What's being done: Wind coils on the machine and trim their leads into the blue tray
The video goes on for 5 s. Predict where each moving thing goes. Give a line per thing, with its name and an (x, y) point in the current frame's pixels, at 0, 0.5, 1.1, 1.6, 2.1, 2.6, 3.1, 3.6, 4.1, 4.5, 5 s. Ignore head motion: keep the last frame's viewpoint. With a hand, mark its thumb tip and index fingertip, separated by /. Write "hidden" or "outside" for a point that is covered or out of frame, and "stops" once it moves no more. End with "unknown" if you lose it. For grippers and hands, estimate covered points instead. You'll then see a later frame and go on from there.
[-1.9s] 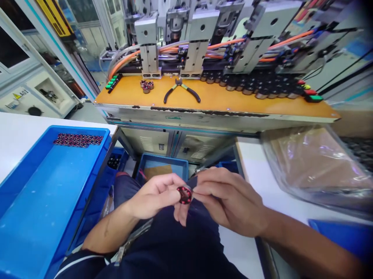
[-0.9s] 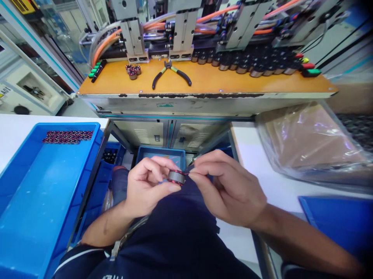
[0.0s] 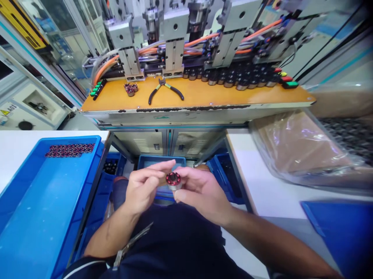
copper-wound stator coil: (174, 181) (170, 178) (167, 178) (160, 181) (142, 172) (126, 168) (142, 168) (148, 170) (148, 171) (146, 172) (148, 176)
green and black wire cutters: (164, 88) (164, 88) (164, 88) (164, 88) (164, 88) (165, 96) (180, 184) (174, 190) (175, 189) (179, 188) (175, 193)
left hand: (161, 176)/(164, 172) (180, 190)/(174, 169) (171, 189)/(169, 174) (164, 189)/(167, 172) (145, 183)/(147, 178) (130, 177)/(126, 169) (145, 177)/(145, 168) (150, 180)/(151, 172) (150, 180)/(152, 172) (150, 182)/(141, 175) (149, 188)/(134, 178)
right hand: (171, 194)/(169, 181) (176, 181)/(175, 178) (179, 180)/(176, 183) (177, 183)/(171, 181) (155, 115)/(161, 114) (165, 112)/(164, 94) (181, 199)/(171, 179) (181, 208)/(163, 182) (179, 205)/(162, 184) (184, 207)/(168, 181) (186, 216)/(164, 185)

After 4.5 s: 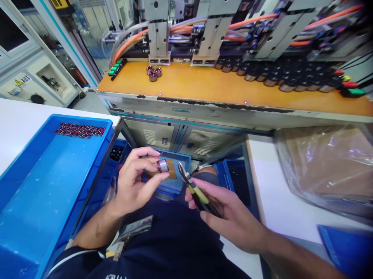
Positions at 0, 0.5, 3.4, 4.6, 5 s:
green and black wire cutters: (194, 188) (191, 193) (194, 84) (188, 85) (199, 77)
copper-wound stator coil: (153, 77) (153, 77) (153, 77) (116, 155) (131, 159)
left hand: (165, 177)/(159, 168) (163, 183)/(152, 171) (91, 121)/(85, 114) (127, 160)/(104, 130) (142, 167)/(107, 137)
right hand: (198, 209)/(185, 179) (201, 219)/(183, 184) (189, 87)/(194, 86) (179, 92)/(177, 73) (165, 180)/(157, 184)

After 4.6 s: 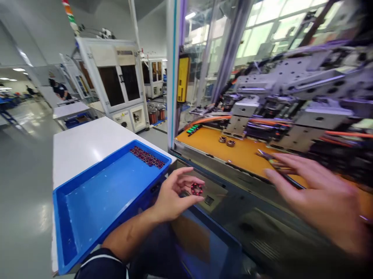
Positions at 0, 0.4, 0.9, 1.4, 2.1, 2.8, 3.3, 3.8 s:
green and black wire cutters: (275, 163) (290, 162) stops
copper-wound stator coil: (197, 190) (211, 200) (227, 219) (231, 225) (232, 235) (245, 266) (237, 249) (237, 255)
left hand: (204, 198)/(193, 168) (217, 212)/(210, 179) (229, 230)/(231, 194) (230, 236)/(235, 199) (240, 250)/(249, 226) outside/(263, 269) (246, 263)/(258, 245) (245, 274)/(257, 250)
right hand: (269, 169)/(269, 155) (245, 238)/(230, 237) (247, 235)/(246, 229) (250, 229)/(249, 238) (259, 237)/(266, 257) (248, 246)/(254, 251) (263, 249)/(271, 263) (262, 257)/(267, 276)

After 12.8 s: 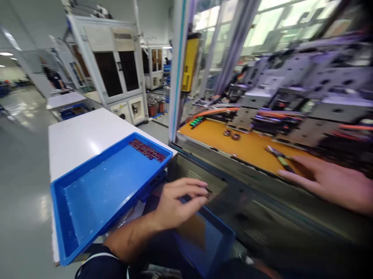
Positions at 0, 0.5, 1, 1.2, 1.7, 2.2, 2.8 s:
green and black wire cutters: (283, 160) (282, 249) (270, 254) (270, 253) (263, 250) (264, 252) (272, 258)
copper-wound stator coil: (205, 191) (220, 192) (231, 207) (229, 206) (227, 206) (225, 205) (231, 216)
left hand: (206, 200)/(209, 196) (217, 201)/(228, 197) (224, 216)/(242, 213) (222, 215)/(239, 211) (222, 216)/(237, 212) (221, 216)/(232, 201) (221, 229)/(223, 209)
right hand: (275, 170)/(281, 164) (274, 260)/(268, 230) outside/(258, 234) outside/(263, 237) outside/(253, 237) (255, 277)/(240, 233) outside/(259, 244)

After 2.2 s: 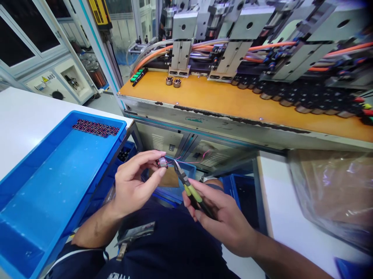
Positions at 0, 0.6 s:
copper-wound stator coil: (162, 162) (167, 171)
left hand: (162, 173)/(164, 157) (164, 184)/(153, 169)
right hand: (191, 208)/(179, 180) (205, 221)/(190, 184)

